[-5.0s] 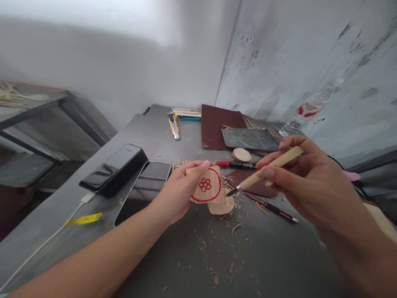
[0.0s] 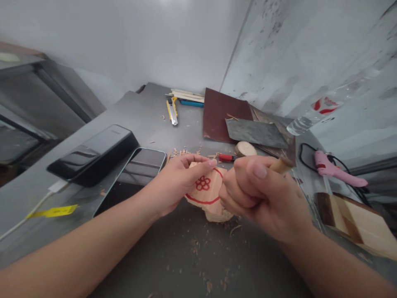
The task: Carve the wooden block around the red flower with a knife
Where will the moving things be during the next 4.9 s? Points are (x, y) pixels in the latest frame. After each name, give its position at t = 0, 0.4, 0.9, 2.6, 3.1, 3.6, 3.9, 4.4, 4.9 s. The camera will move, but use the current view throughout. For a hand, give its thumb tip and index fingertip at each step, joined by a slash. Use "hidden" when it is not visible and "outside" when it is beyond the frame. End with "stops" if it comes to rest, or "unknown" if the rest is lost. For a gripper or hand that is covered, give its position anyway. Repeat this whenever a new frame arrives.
wooden block with red flower drawing: (203, 184) (204, 191) hidden (208, 190) (212, 184) (216, 185) (215, 186) (209, 188) (214, 186)
carving knife with wooden handle: (278, 166) (272, 180) (258, 159) (266, 169) (262, 172) (281, 196) (275, 168) (254, 166) (265, 165)
left hand: (224, 163)/(212, 165) (226, 181)/(214, 169) unknown
right hand: (243, 158)/(268, 200) (236, 172)/(262, 209) (228, 147)/(249, 186) (231, 154)/(252, 212) (225, 161)/(249, 207) (242, 181)/(256, 216) (244, 161)/(258, 197) (222, 170)/(245, 198) (227, 163)/(251, 194)

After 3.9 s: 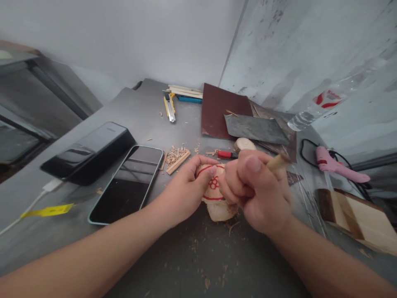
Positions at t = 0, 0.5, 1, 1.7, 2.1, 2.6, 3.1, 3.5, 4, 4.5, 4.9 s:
carving knife with wooden handle: (274, 164) (252, 162) (263, 161) (263, 167) (260, 151) (273, 174) (243, 174) (271, 182) (259, 196) (282, 169) (289, 178)
left hand: (220, 169)/(218, 167) (225, 174)/(222, 169) (219, 168)/(218, 167) (216, 166)/(217, 167) (216, 166)/(218, 167) (216, 165)/(217, 166) (219, 169)/(218, 167) (215, 165)/(217, 165) (216, 166)/(217, 165) (213, 165)/(215, 165) (211, 163)/(212, 163)
right hand: (241, 157)/(256, 194) (217, 167)/(242, 196) (222, 159)/(249, 191) (228, 158)/(249, 196) (232, 151)/(251, 179) (237, 170)/(259, 205) (213, 169)/(237, 199) (234, 176)/(256, 207) (219, 181)/(237, 216) (243, 158)/(262, 192) (246, 161)/(266, 199)

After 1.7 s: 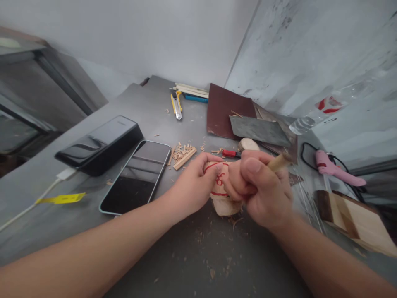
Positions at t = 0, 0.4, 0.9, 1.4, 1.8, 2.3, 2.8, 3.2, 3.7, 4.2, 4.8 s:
carving knife with wooden handle: (275, 163) (271, 149) (285, 169) (254, 170) (282, 176) (270, 190) (291, 165) (299, 173) (277, 177) (286, 195) (287, 154)
right hand: (243, 154)/(259, 190) (246, 148)/(260, 175) (253, 165)/(269, 198) (227, 164)/(247, 193) (250, 170)/(265, 201) (232, 175)/(246, 209) (257, 155)/(270, 187) (260, 157)/(275, 194) (250, 154)/(257, 195) (248, 178)/(254, 208) (260, 143)/(273, 176)

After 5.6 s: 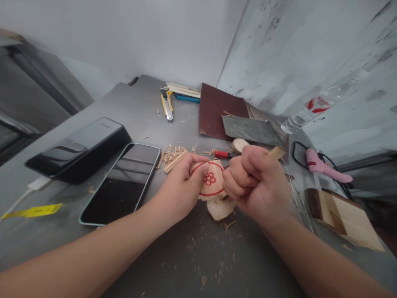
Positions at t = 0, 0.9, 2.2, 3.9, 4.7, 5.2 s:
carving knife with wooden handle: (274, 155) (260, 175) (274, 187) (258, 150) (268, 177) (277, 162)
right hand: (247, 147)/(262, 179) (233, 167)/(237, 200) (237, 174)/(248, 205) (234, 143)/(251, 172) (230, 162)/(243, 199) (242, 145)/(255, 178)

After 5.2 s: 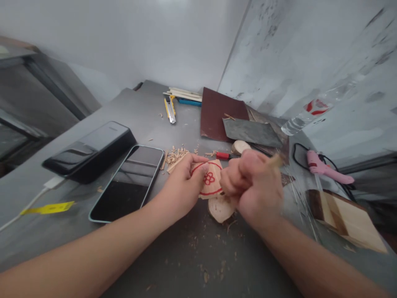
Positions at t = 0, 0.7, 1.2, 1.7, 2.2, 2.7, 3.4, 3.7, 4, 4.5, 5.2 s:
wooden block with red flower drawing: (209, 179) (201, 164) (190, 149) (198, 161) (207, 177) (201, 170) (211, 176) (214, 177) (219, 185) (219, 184) (215, 184)
carving knife with wooden handle: (274, 161) (285, 146) (232, 189) (242, 190) (234, 225) (226, 189) (240, 179) (238, 184) (253, 177) (306, 201) (271, 203)
thick round wood slice: (221, 209) (221, 209) (222, 201) (227, 205) (226, 206) (225, 211) (226, 210) (229, 213) stops
left hand: (209, 164)/(207, 164) (196, 147)/(193, 149) (187, 136)/(183, 138) unknown
right hand: (241, 147)/(254, 178) (250, 142)/(274, 174) (225, 222)/(220, 184) (224, 217)/(230, 200) (218, 239)/(223, 230) (220, 205)/(210, 186) (230, 190)/(226, 190) (229, 193)/(222, 186) (248, 179)/(243, 187) (295, 193)/(283, 189) (258, 206)/(259, 199)

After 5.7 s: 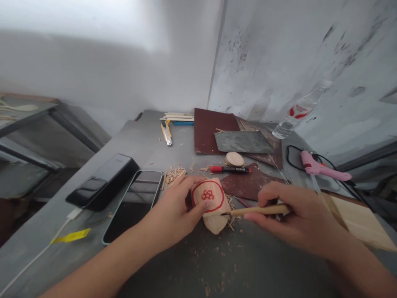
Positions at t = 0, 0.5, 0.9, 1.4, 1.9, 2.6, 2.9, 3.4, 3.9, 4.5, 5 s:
wooden block with red flower drawing: (208, 197) (204, 203) (205, 207) (203, 200) (205, 199) (212, 204) (212, 204) (213, 203) (213, 203) (206, 202) (209, 202)
carving knife with wooden handle: (256, 211) (245, 224) (238, 219) (245, 213) (259, 211) (265, 205) (266, 216) (264, 240) (268, 218) (257, 207) (289, 178)
left hand: (205, 200)/(208, 184) (208, 203)/(205, 182) (210, 200)/(210, 190) (207, 197)/(205, 186) (210, 206)/(208, 182) (217, 221)/(214, 183) (217, 220)/(214, 184) (214, 219)/(213, 186) (213, 220)/(213, 186) (206, 216)/(214, 186) (213, 221)/(219, 194)
right hand: (249, 209)/(264, 211) (247, 225)/(257, 239) (247, 225)/(239, 229) (247, 218)/(238, 218) (258, 222)/(249, 210) (252, 203)/(262, 204) (250, 216)/(247, 216) (241, 231)/(232, 234) (250, 219)/(247, 226) (247, 208)/(241, 215) (271, 175)/(283, 204)

